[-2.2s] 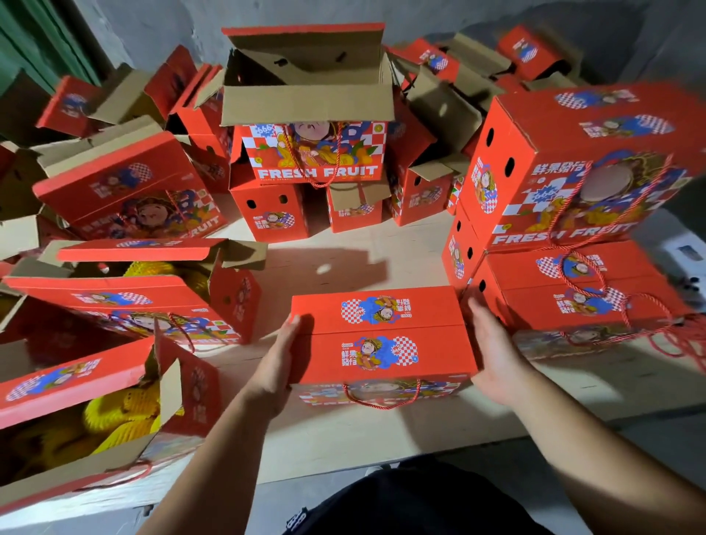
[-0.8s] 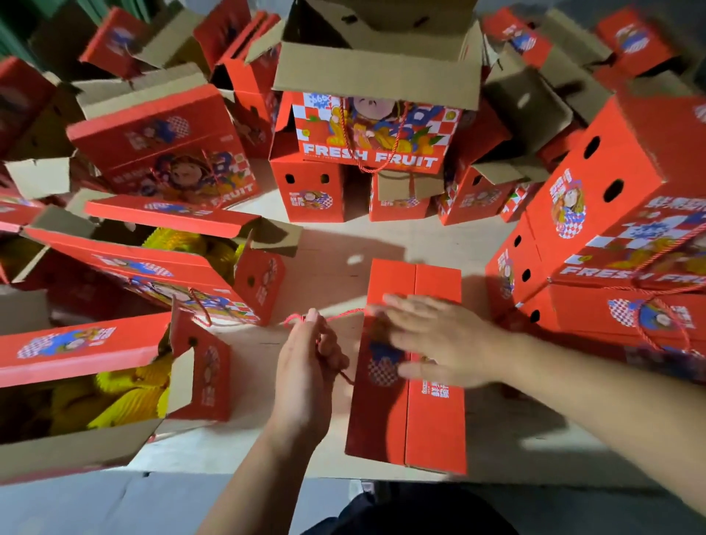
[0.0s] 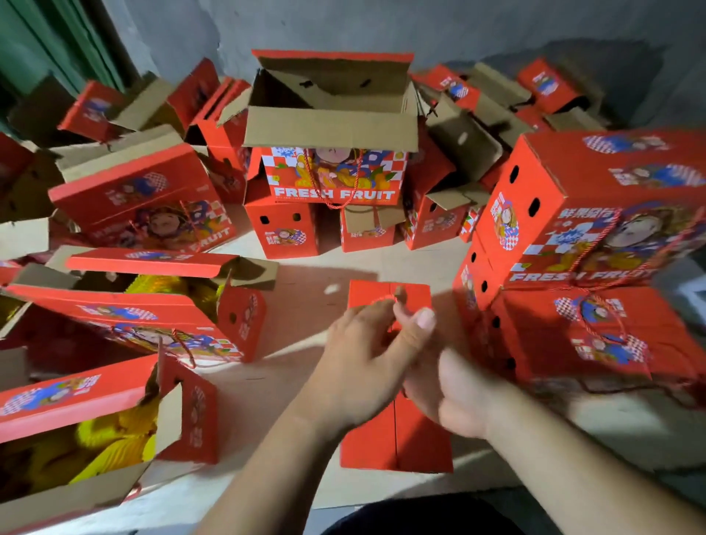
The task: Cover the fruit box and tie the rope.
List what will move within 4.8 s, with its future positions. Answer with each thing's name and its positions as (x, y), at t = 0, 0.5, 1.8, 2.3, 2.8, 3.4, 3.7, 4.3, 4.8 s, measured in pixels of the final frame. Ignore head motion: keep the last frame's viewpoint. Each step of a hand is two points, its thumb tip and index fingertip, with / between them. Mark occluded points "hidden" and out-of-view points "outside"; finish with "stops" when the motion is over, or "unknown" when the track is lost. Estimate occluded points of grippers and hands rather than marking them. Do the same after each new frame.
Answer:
red fruit gift box with rope handles: (395, 375) (419, 330) (572, 274) (614, 297) (604, 305) (588, 288) stops
red fruit gift box with rope handles: (105, 436) (105, 436) (105, 436) (105, 436) (105, 436) (105, 436) (105, 436) (63, 462) (142, 453)
left hand: (430, 315)/(411, 349) (309, 356)/(319, 354) (437, 244)/(479, 260) (510, 268)/(501, 263) (582, 253)/(585, 267) (579, 312)/(571, 289) (307, 348)/(325, 317) outside (25, 443)/(19, 435)
right hand: (390, 306)/(363, 322) (419, 234)/(448, 264) outside outside outside (625, 376)/(636, 315) (319, 405)/(314, 331) (138, 402)/(161, 401) (215, 397)/(240, 411)

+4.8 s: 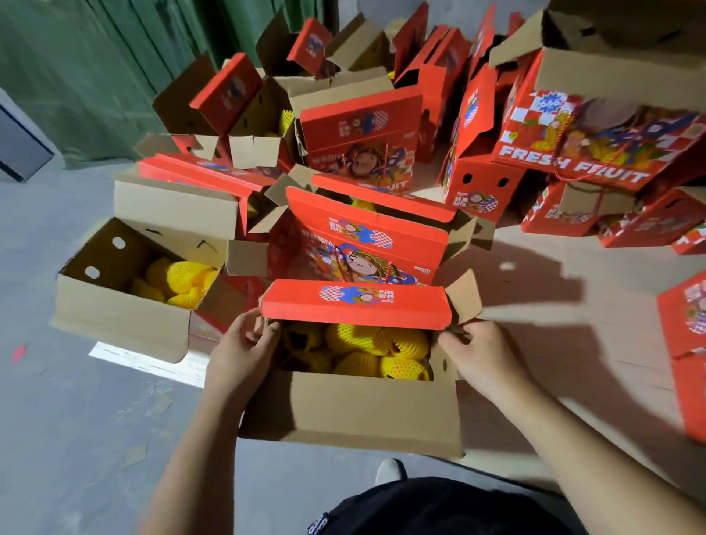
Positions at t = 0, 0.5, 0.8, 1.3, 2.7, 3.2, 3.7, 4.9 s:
red fruit gift box with rope handles: (353, 362) (558, 394) (546, 393) (549, 392) (531, 394) (528, 394) (530, 391) (532, 378)
left hand: (279, 322)/(265, 314) (493, 330)/(476, 322) (465, 302)/(477, 295) (517, 329)/(499, 289) (489, 318)/(473, 288) (490, 295)/(506, 295) (506, 332)/(492, 310) (543, 425)/(522, 352)
right hand: (443, 335)/(459, 356) (701, 356)/(697, 369) (684, 348)/(704, 353) outside outside/(704, 391) (641, 410)/outside (695, 447)/outside (612, 464)/(645, 401)

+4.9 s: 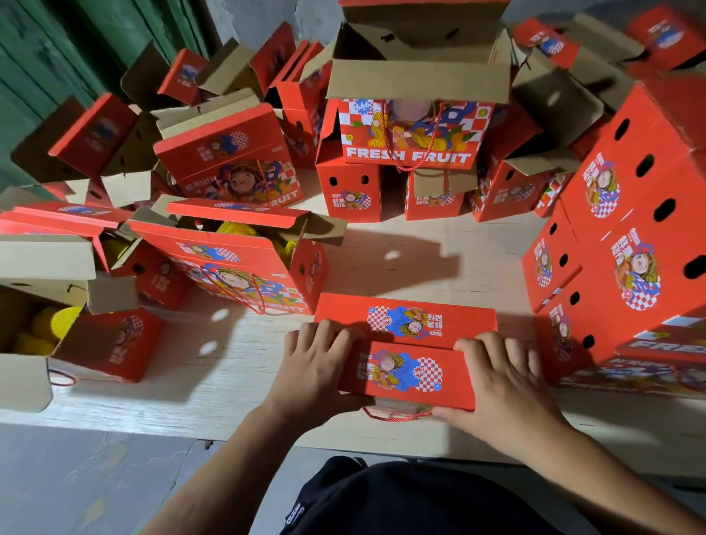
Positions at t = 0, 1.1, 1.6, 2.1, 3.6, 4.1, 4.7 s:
red fruit gift box with rope handles: (406, 355) (405, 356) (406, 357) (408, 359) (410, 358) (403, 357) (393, 347)
left hand: (375, 399)/(355, 335) (379, 408)/(362, 331) (380, 404)/(370, 318) (381, 404)/(366, 340) (385, 397)/(367, 325) (383, 401)/(369, 335) (370, 362)/(358, 294)
right hand: (434, 421)/(462, 358) (427, 417)/(458, 323) (423, 408)/(452, 311) (452, 338)/(444, 307) (439, 337)/(429, 298) (436, 355)/(448, 304) (426, 367)/(440, 315)

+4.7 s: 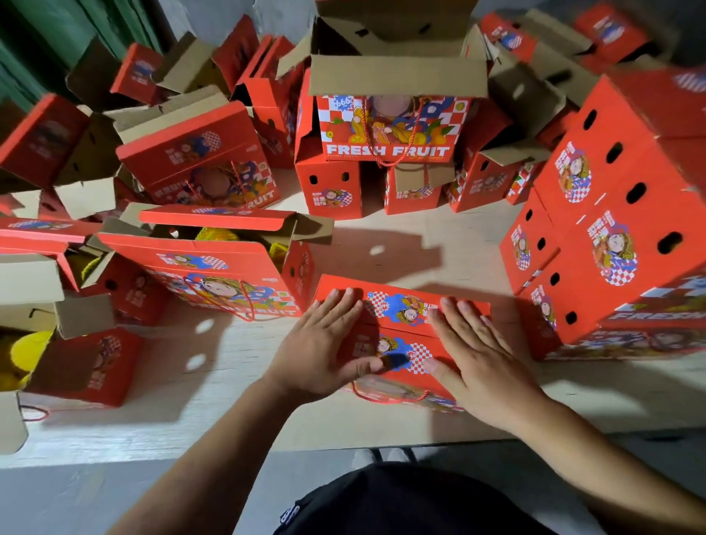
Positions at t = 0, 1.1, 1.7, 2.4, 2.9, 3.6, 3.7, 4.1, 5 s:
red fruit gift box with rope handles: (397, 342) (412, 348) (412, 351) (410, 350) (403, 348) (415, 328) (422, 321) (420, 323) (500, 273)
left hand: (377, 358)/(356, 293) (334, 305)/(342, 292) (344, 311)/(343, 301) (387, 288)/(377, 284) (401, 274)/(403, 262) (355, 311)/(346, 283) (357, 310)/(341, 277) (411, 318)/(369, 306) (478, 262)/(496, 256)
right hand: (431, 358)/(439, 306) (336, 363)/(358, 304) (380, 281)/(388, 295) (409, 429)/(376, 384) (429, 367)/(421, 368) (391, 211)/(393, 238) (417, 186)/(419, 213) (442, 231)/(442, 240) (500, 294)/(526, 257)

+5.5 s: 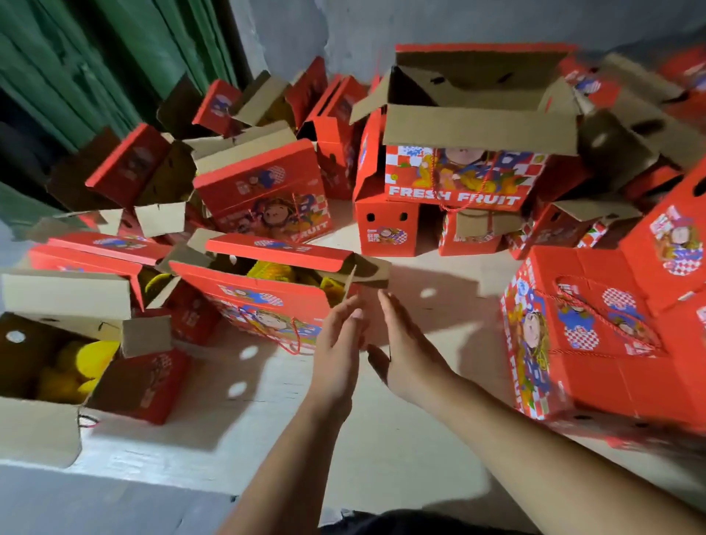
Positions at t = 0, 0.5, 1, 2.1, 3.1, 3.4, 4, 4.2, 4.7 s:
red fruit gift box with rope handles: (270, 292) (287, 296) (369, 348) (371, 363) (377, 358) (374, 351) stops
left hand: (361, 315)/(366, 301) (178, 274)/(214, 270) (252, 335)/(264, 335) (275, 356)/(281, 336) (309, 345)/(303, 309) (306, 344)/(300, 297) (271, 316)/(300, 316) (248, 318)/(286, 313) (315, 346)/(305, 311)
right hand: (367, 343)/(383, 288) (308, 308)/(329, 253) (416, 374)/(431, 321) (398, 354)/(411, 347) (454, 342)/(464, 340) (443, 356)/(436, 329) (433, 361)/(449, 332) (435, 360)/(444, 325) (422, 356)/(433, 317)

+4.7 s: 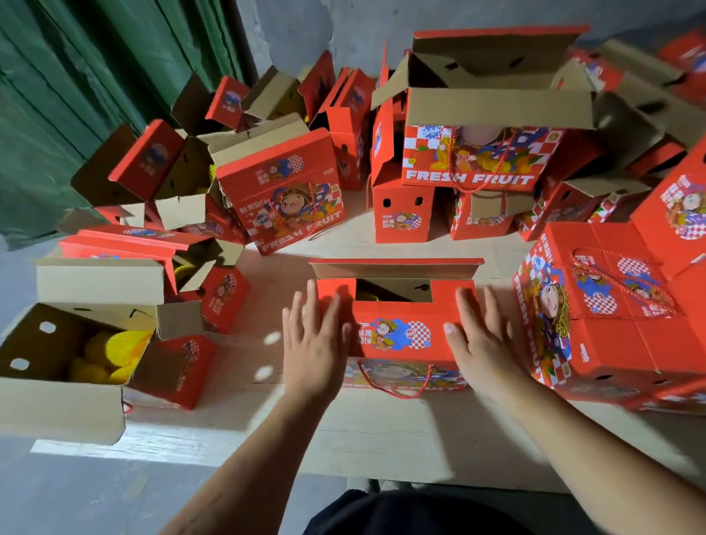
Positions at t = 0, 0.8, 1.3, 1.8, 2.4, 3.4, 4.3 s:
left hand: (347, 320)/(335, 289) (358, 304)/(330, 285) (381, 313)/(363, 269) (378, 308)/(369, 270) (408, 369)/(386, 317) (413, 356)/(387, 304) (413, 367)/(376, 315)
right hand: (448, 327)/(457, 291) (418, 309)/(408, 273) (414, 308)/(413, 268) (419, 310)/(411, 275) (416, 314)/(412, 271) (414, 312)/(416, 263) (417, 301)/(407, 264)

